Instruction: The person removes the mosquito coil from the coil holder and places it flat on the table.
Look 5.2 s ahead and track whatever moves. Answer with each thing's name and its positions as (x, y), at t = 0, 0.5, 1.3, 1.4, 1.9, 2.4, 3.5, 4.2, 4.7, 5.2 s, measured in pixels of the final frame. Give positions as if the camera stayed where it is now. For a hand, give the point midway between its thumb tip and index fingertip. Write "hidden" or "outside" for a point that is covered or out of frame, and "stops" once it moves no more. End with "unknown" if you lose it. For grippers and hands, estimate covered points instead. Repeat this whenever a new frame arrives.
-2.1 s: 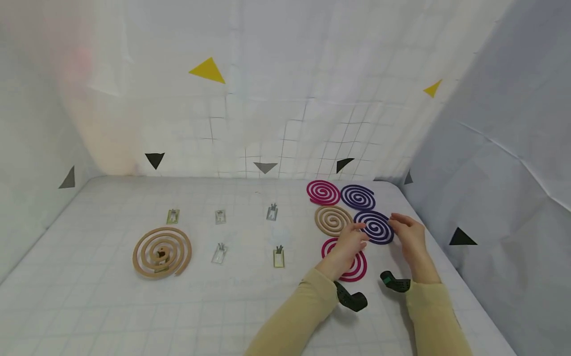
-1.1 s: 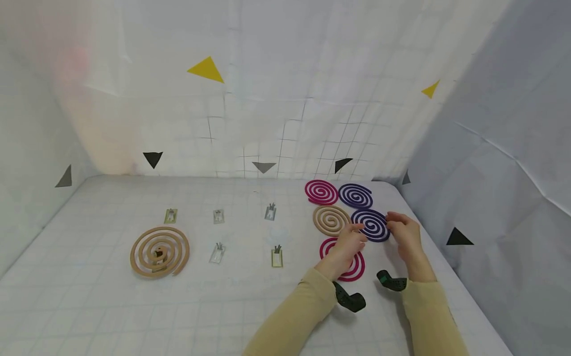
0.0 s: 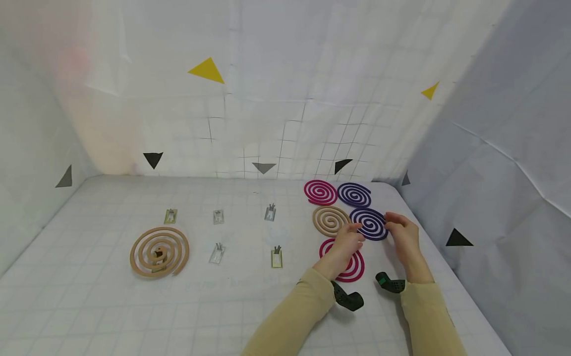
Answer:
left hand: (369, 232) (371, 230) (305, 236) (287, 236) (188, 235) (133, 234) (135, 244) (140, 249) stops
right hand: (394, 219) (395, 218) (374, 204) (366, 204) (320, 208) (244, 220) (191, 251) stops

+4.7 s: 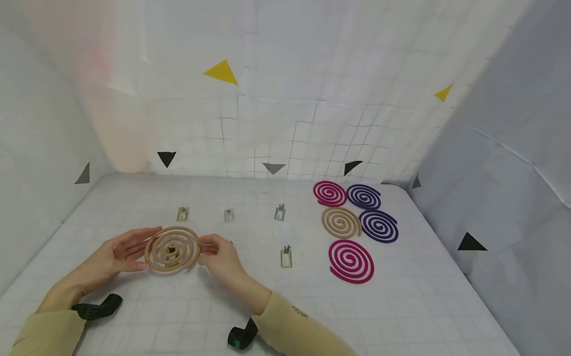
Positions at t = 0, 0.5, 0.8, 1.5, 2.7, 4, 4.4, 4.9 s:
tan spiral mosquito coil: (172, 249) (171, 249) (173, 250) (174, 250) (176, 242) (243, 228) (269, 227) (308, 226)
left hand: (156, 247) (156, 245) (157, 246) (157, 246) (158, 240) (228, 228) (258, 227) (296, 225)
right hand: (203, 251) (202, 250) (201, 250) (201, 250) (202, 243) (270, 228) (296, 226) (335, 226)

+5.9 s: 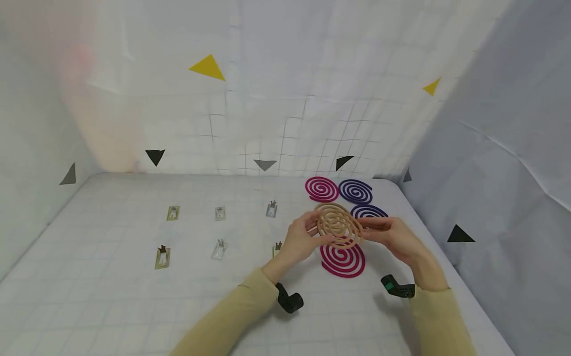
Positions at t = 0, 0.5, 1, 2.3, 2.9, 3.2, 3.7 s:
tan spiral mosquito coil: (340, 228) (364, 237) (381, 250) (390, 258) stops
left hand: (334, 224) (357, 238) (374, 248) (388, 257) (387, 253) stops
right hand: (367, 226) (390, 234) (405, 243) (411, 243) (408, 243) stops

